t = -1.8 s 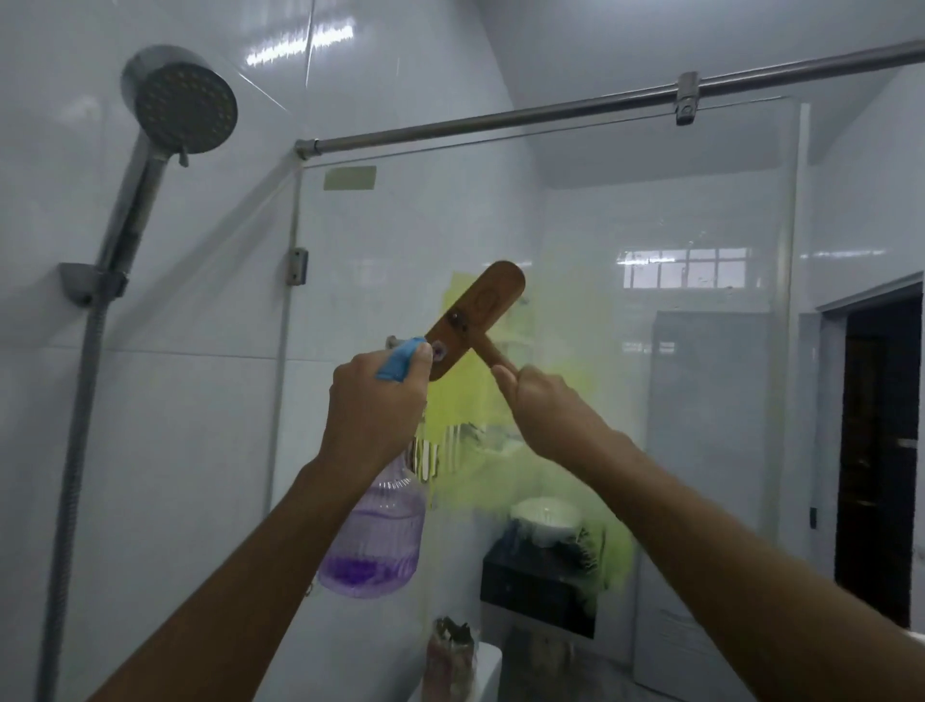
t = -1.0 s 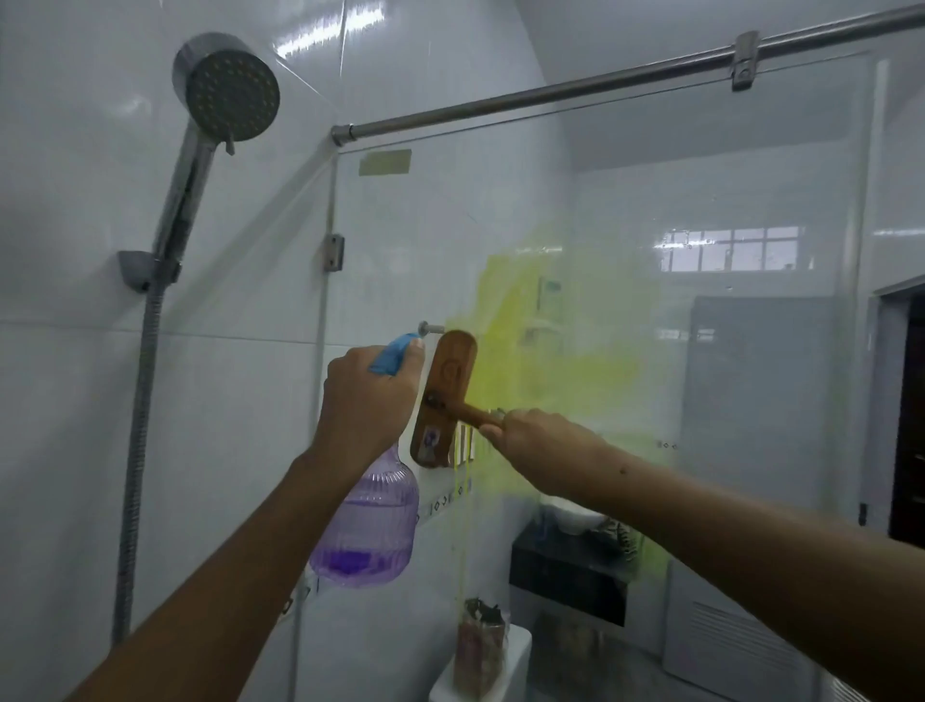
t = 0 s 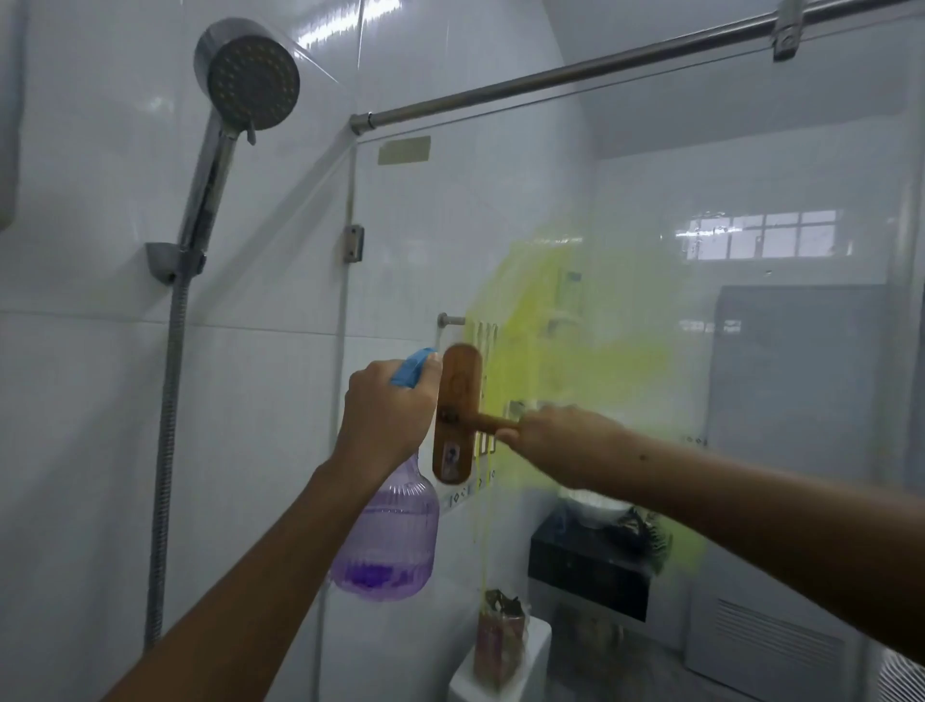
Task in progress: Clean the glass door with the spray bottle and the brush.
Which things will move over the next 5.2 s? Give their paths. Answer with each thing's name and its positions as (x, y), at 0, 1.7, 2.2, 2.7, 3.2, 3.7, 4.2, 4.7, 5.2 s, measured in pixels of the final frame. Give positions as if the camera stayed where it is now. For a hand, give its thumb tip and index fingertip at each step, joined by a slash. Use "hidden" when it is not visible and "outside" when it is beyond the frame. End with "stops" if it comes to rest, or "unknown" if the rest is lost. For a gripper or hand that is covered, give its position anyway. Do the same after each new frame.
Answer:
purple spray bottle with blue trigger: (390, 518) (445, 452) (449, 447) (453, 440) (437, 449) (419, 458) (382, 495) (373, 520) (355, 523)
wooden scrub brush: (464, 417) (587, 201) (586, 201) (585, 205) (582, 208) (518, 392) (496, 427) (493, 432) (483, 431)
left hand: (435, 349)/(424, 396) (508, 308)/(500, 324) (521, 311)/(490, 342) (533, 302)/(499, 328) (516, 312)/(477, 342) (503, 314)/(452, 350) (466, 337)/(418, 368) (448, 364)/(406, 394) (431, 367)/(393, 395)
right hand: (509, 434)/(511, 432) (639, 250)/(629, 258) (637, 247)/(628, 252) (635, 249)/(624, 246) (636, 256)/(624, 245) (574, 417)/(565, 407) (542, 452)/(567, 460) (538, 451)/(570, 458) (532, 444)/(550, 446)

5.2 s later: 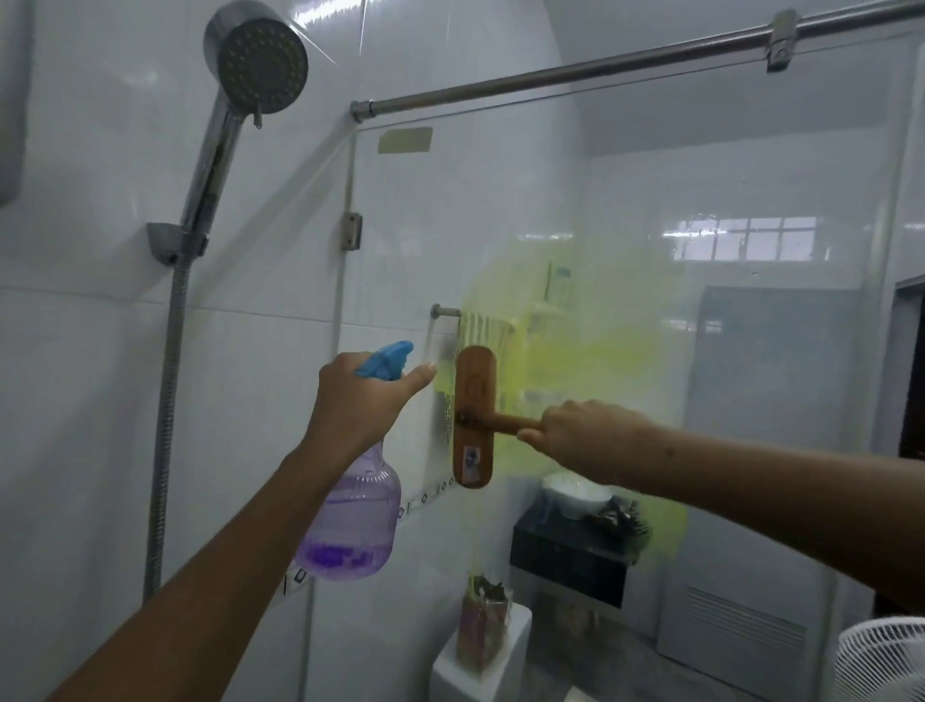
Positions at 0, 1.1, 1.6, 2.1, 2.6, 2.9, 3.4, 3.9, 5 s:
purple spray bottle with blue trigger: (356, 504) (300, 509) (336, 499) (386, 512) (399, 519) (409, 524) (448, 534) (481, 551) (558, 688)
wooden scrub brush: (480, 418) (467, 283) (541, 216) (562, 246) (572, 281) (549, 444) (587, 454) (645, 517) (703, 564)
left hand: (432, 355)/(393, 382) (379, 360)/(350, 386) (419, 356)/(382, 378) (468, 368)/(435, 391) (482, 378)/(440, 402) (489, 385)/(452, 408) (530, 393)/(490, 418) (565, 413)/(522, 432) (613, 514)/(602, 539)
right hand: (527, 431)/(543, 434) (516, 323)/(512, 320) (594, 259)/(585, 251) (615, 288)/(631, 307) (614, 311)/(651, 345) (599, 462)/(638, 473) (643, 478)/(685, 495) (721, 551)/(752, 555) (763, 668)/(759, 699)

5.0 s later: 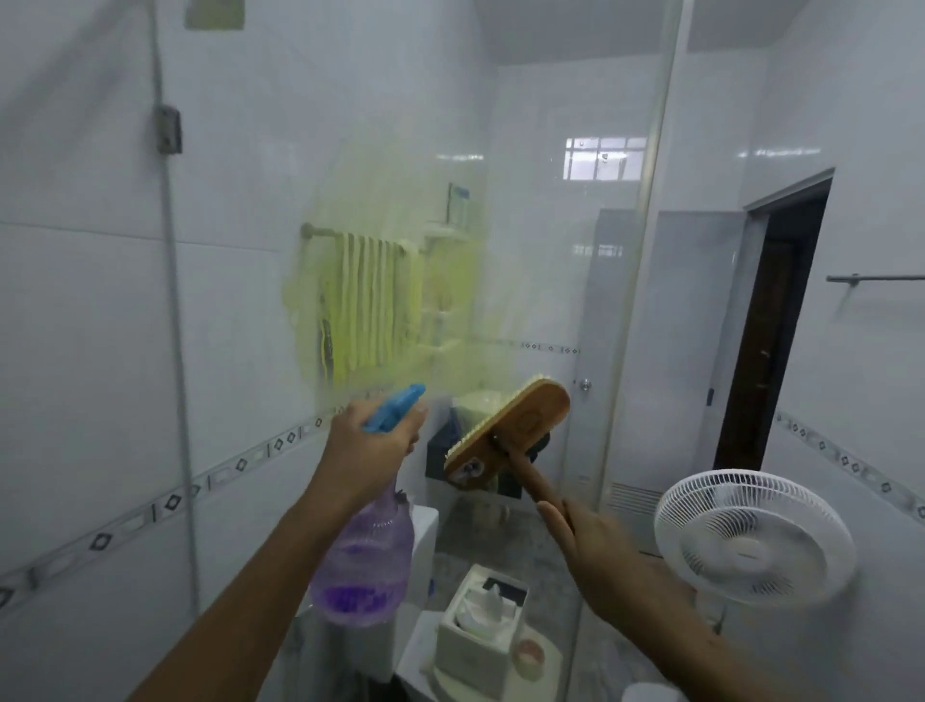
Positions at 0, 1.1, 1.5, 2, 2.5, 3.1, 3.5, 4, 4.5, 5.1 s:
purple spray bottle with blue trigger: (367, 547) (384, 553) (366, 505) (326, 471) (322, 404) (326, 381) (313, 368) (260, 374) (236, 374) (203, 365)
wooden scrub brush: (509, 439) (500, 485) (479, 421) (458, 415) (446, 369) (448, 309) (420, 329) (388, 350) (351, 319) (316, 222)
left hand: (425, 403)/(418, 426) (450, 413)/(432, 443) (454, 376)/(416, 408) (407, 338)/(372, 372) (414, 269)/(377, 299) (411, 253)/(375, 276) (398, 237)/(359, 264) (335, 253)/(310, 278) (314, 248)/(286, 275) (279, 243)/(244, 270)
right hand: (540, 508)/(540, 532) (502, 545)/(481, 582) (468, 475)/(455, 507) (448, 461)/(429, 492) (438, 411)/(423, 446) (441, 349)/(423, 394) (412, 370)/(396, 409) (374, 391)/(369, 432) (347, 356)/(341, 402) (320, 256)/(325, 307)

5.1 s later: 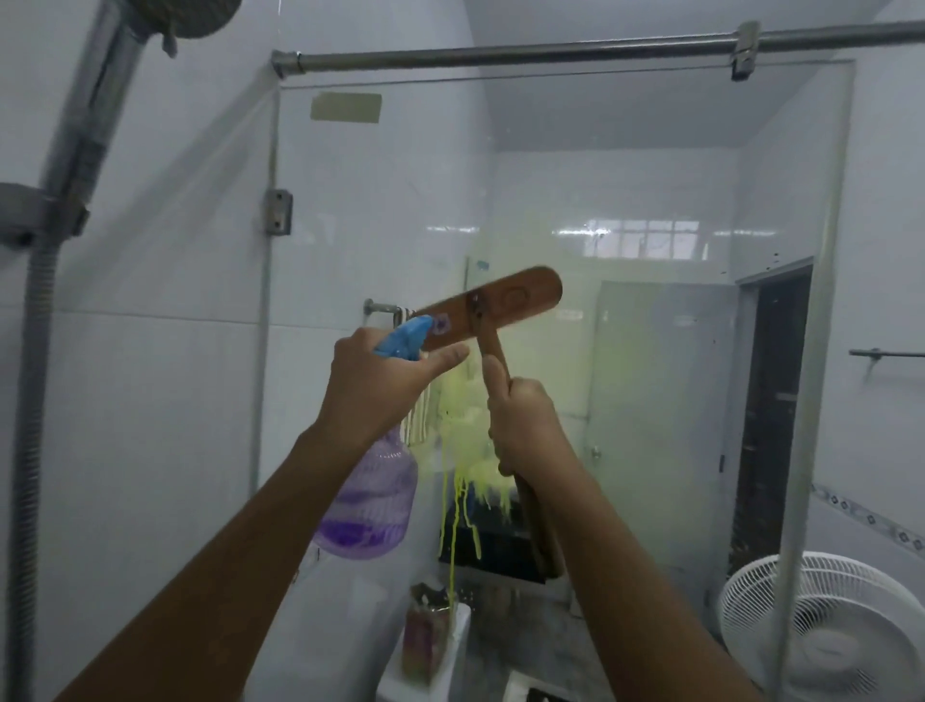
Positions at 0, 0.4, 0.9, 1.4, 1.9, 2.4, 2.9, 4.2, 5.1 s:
purple spray bottle with blue trigger: (371, 485) (345, 506) (362, 634) (370, 666) outside outside outside outside (297, 573)
wooden scrub brush: (483, 316) (464, 412) (489, 543) (493, 560) (472, 630) (480, 631) (483, 626) (478, 588) (446, 479)
left hand: (464, 342)/(412, 370) (443, 362)/(395, 377) (459, 478)/(408, 507) (452, 508)/(408, 540) (444, 574)/(407, 603) (450, 601)/(413, 630) (449, 620)/(415, 641) (456, 588)/(416, 611) (389, 407)/(365, 442)
right hand: (488, 352)/(483, 407) (471, 456)/(468, 513) (490, 601)/(471, 649) (493, 621)/(473, 675) (473, 699)/outside outside outside (468, 654)/outside (443, 537)/(430, 597)

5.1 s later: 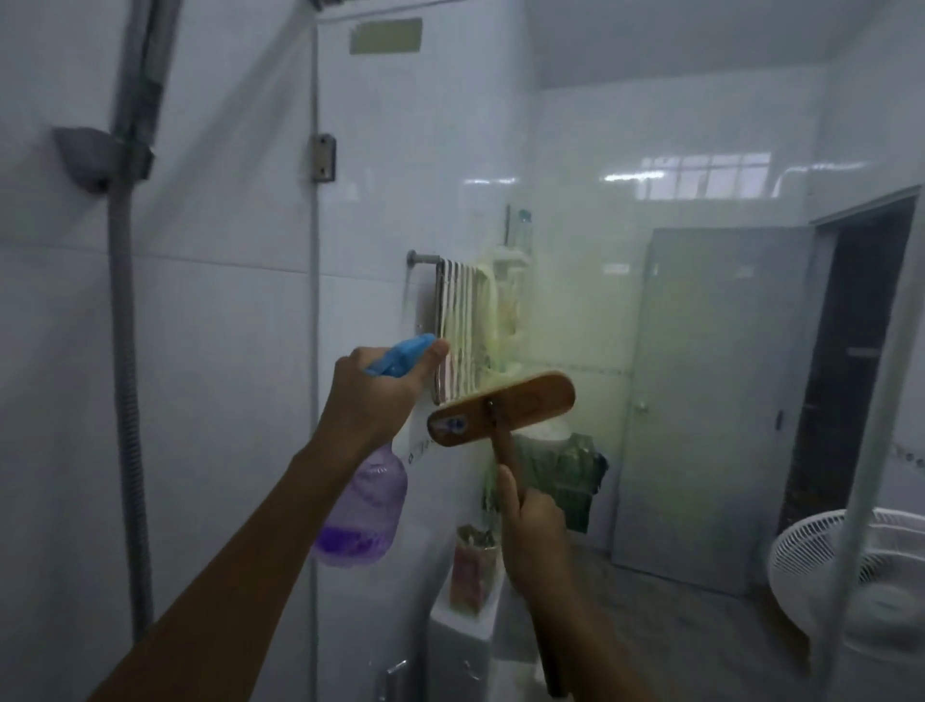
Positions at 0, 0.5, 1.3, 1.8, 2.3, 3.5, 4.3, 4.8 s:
purple spray bottle with blue trigger: (364, 492) (383, 461) (369, 449) (374, 454) (452, 479) (452, 540) outside outside
wooden scrub brush: (499, 415) (492, 371) (472, 331) (515, 245) (653, 219) (557, 416) outside outside
left hand: (444, 341)/(420, 377) (433, 294)/(425, 347) (398, 269)/(400, 323) (413, 274)/(407, 328) (496, 305)/(477, 361) (466, 375)/(461, 421) outside outside
right hand: (497, 469)/(484, 523) (498, 416)/(498, 471) (476, 382)/(471, 427) (516, 295)/(511, 346) (643, 259)/(630, 321) (558, 473)/(546, 520) outside outside

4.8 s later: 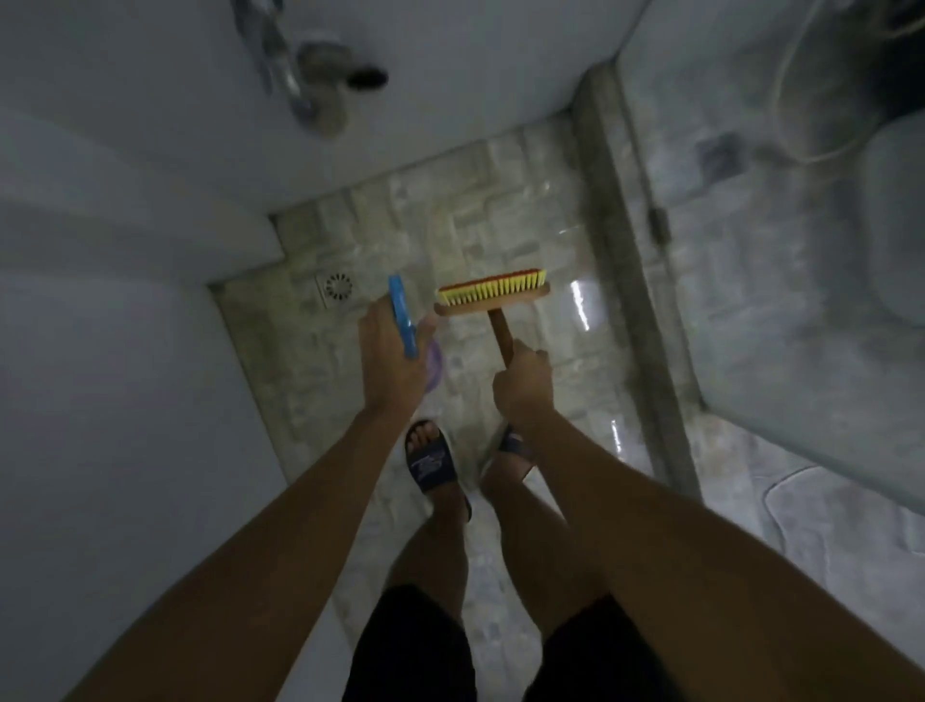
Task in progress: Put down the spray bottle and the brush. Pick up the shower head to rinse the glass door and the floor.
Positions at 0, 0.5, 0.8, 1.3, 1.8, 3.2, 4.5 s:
purple spray bottle with blue trigger: (419, 347) (401, 328) (401, 333) (371, 359) hidden hidden hidden
wooden scrub brush: (494, 298) (465, 295) (459, 298) (432, 330) stops
left hand: (432, 317)/(408, 314) (405, 315)/(391, 310) (412, 339)/(385, 321) (361, 295)/(336, 268) unknown
right hand: (509, 376)/(507, 356) (472, 351)/(476, 326) (460, 365)/(477, 332) (453, 308)/(465, 279) unknown

